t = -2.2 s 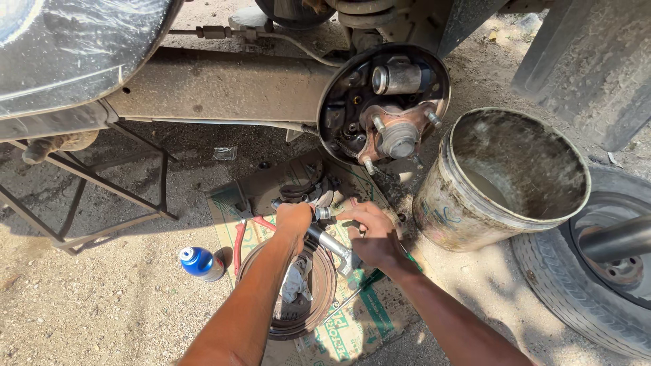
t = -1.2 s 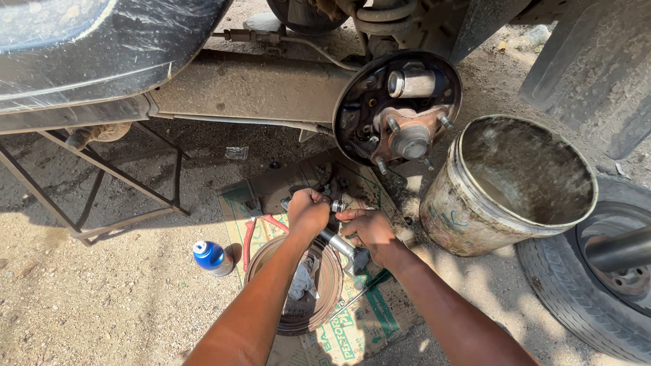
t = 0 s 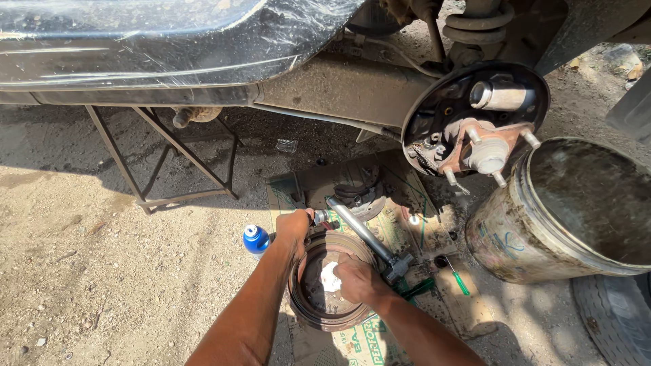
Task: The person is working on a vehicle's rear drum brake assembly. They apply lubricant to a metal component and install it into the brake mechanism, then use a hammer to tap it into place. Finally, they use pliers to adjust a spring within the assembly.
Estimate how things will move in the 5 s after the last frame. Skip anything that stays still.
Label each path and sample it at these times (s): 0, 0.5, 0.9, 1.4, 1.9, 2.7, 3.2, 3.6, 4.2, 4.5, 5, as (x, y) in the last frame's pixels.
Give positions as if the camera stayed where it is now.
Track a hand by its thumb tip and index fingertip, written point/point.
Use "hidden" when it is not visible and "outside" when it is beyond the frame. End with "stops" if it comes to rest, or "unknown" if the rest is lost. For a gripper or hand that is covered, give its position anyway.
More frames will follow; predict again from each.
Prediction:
metal piston with black rubber boot: (318, 217) (319, 217) (320, 220) (348, 213) (399, 145) (394, 101) (401, 99) (402, 106) (431, 109) (432, 107) (441, 111)
metal piston with black rubber boot: hidden hidden hidden hidden hidden hidden hidden hidden (472, 110) (473, 110) (486, 112)
crumpled white rag: (331, 277) (335, 276) (338, 292) (338, 292) (338, 292) (338, 292) (338, 292) (338, 292) hidden hidden hidden
left hand: (311, 212)/(311, 221) (309, 210)/(310, 220) (311, 213)/(311, 220) (337, 199)/(331, 213) (393, 120)/(380, 137) (365, 90)/(371, 108) (380, 86)/(383, 99) (374, 101)/(385, 103) (418, 99)/(395, 102) (417, 100)/(404, 105) (431, 113)/(422, 104)
right hand: (348, 282)/(338, 276) (363, 274)/(356, 267) (332, 308)/(328, 309) (365, 253)/(362, 242) (466, 145)/(461, 134) (446, 123)/(448, 113) (458, 117)/(443, 103) (444, 119)/(448, 100) (455, 119)/(460, 99) (456, 122)/(463, 101) (460, 125)/(470, 99)

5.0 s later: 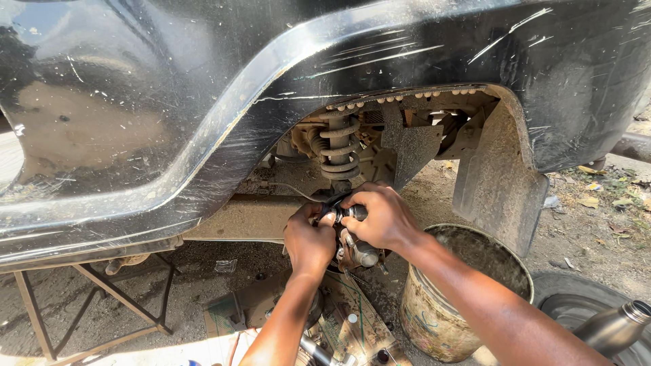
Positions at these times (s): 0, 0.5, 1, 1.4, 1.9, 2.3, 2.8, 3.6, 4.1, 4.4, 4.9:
metal piston with black rubber boot: (358, 211) (381, 207) (387, 208) (382, 205) hidden hidden hidden hidden hidden hidden hidden
left hand: (327, 216)/(322, 210) (328, 215)/(325, 213) (333, 214)/(332, 209) (341, 218)/(340, 216) (329, 230)/(331, 217) (326, 226)/(323, 221) (331, 235)/(325, 213) (339, 235)/(329, 222) (330, 228)/(325, 235) (337, 219)/(332, 217) (336, 233)/(331, 228)
right hand: (344, 222)/(348, 205) (361, 220)/(377, 200) (364, 223)/(373, 202) (362, 220)/(369, 199) (341, 213)/(375, 203) (333, 210)/(359, 218) (335, 209)/(362, 214) (342, 220)/(361, 196) (355, 213)/(366, 205) (342, 216)/(360, 207) (341, 221)/(359, 214)

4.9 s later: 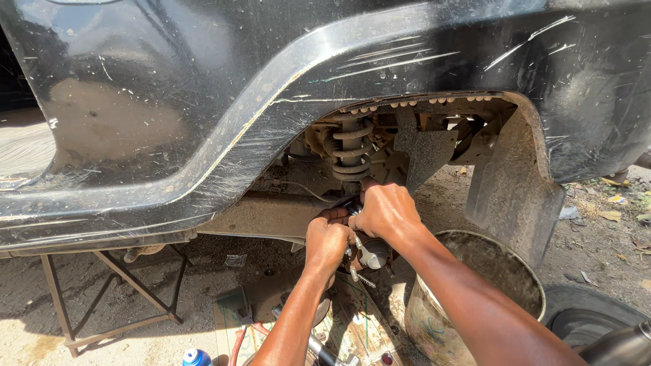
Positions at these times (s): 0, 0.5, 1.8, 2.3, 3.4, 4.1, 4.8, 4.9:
left hand: (349, 235)/(344, 229) (354, 231)/(359, 224) (360, 224)/(351, 223) (367, 231)/(357, 210) (372, 227)/(360, 204) (372, 228)/(365, 203) (368, 231)/(351, 209) (366, 231)/(354, 210)
right hand: (354, 223)/(374, 217) (354, 222)/(378, 210) (363, 202)/(387, 206) (371, 214)/(386, 207) (397, 210)/(397, 205) (398, 222)/(397, 199) (404, 222)/(402, 218) (405, 220)/(402, 217)

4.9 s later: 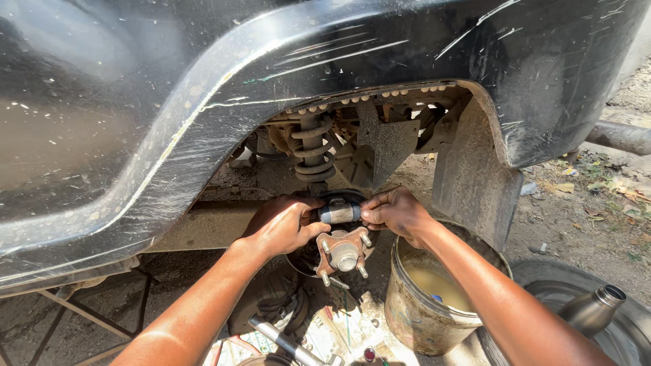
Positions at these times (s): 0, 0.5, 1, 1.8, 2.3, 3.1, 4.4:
left hand: (326, 230)/(313, 209) (322, 231)/(318, 205) (299, 227)/(316, 211) (298, 216)/(317, 201) (310, 223)/(314, 200) (312, 232)/(313, 212) (304, 231)/(299, 227)
right hand: (366, 215)/(364, 212) (359, 217)/(356, 213) (361, 215)/(359, 210) (356, 214)/(355, 211) (356, 214)/(359, 214) (368, 216)/(365, 215) (367, 225)/(392, 226)

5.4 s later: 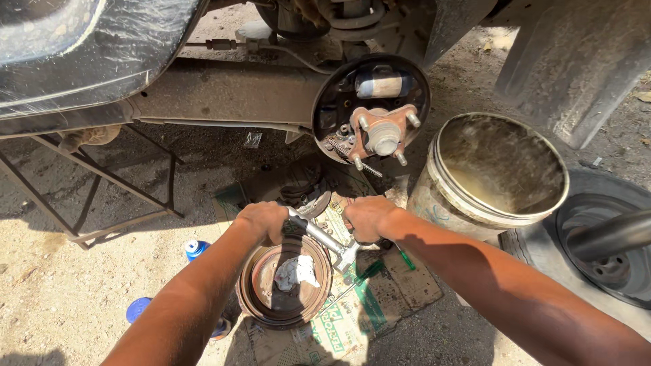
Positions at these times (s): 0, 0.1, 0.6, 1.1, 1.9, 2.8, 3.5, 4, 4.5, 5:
curved brake shoe with lever: (317, 205) (317, 205) (312, 207) (317, 216) (332, 246) (352, 244) (375, 253) (438, 226) (445, 216) (436, 216)
brake cable with coil spring: (354, 161) (354, 161) (354, 161) (354, 161) (354, 161) (354, 161) (354, 161) (347, 178) stops
left hand: (274, 239)/(279, 225) (277, 236)/(282, 223) (282, 238)/(285, 224) (277, 224)/(277, 218) (322, 222)/(322, 231) (343, 247)/(350, 243) (349, 253)/(351, 260) (378, 181)/(371, 195) (365, 187)/(365, 198) (353, 185)/(354, 194)
right hand: (361, 231)/(354, 226) (353, 229)/(344, 224) (334, 221)/(321, 201) (334, 213)/(334, 213) (330, 222)/(330, 237) (351, 222)/(348, 230) (387, 249)/(386, 212) (412, 214)/(414, 212) (425, 207)/(437, 187) (421, 214)/(428, 209)

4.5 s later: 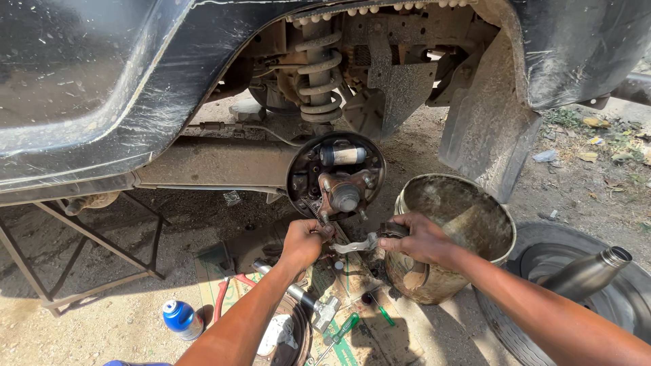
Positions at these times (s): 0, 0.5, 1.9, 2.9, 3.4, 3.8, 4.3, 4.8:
curved brake shoe with lever: (395, 249) (387, 250) (360, 277) (332, 260) (349, 262) (365, 241) (368, 236) (357, 229)
brake cable with coil spring: (316, 221) (315, 219) (311, 220) (309, 216) (315, 236) (308, 218) stops
left hand: (331, 229)/(331, 238) (322, 228)/(322, 235) (333, 245)/(332, 228) (312, 231)/(316, 228) (305, 236)/(311, 229) stops
right hand: (379, 243)/(391, 227) (376, 249)/(383, 245) (332, 243)/(334, 245) (325, 238)/(331, 242) (329, 250)/(341, 238) (352, 242)/(362, 227) (355, 235)/(361, 219) (344, 229)/(353, 210)

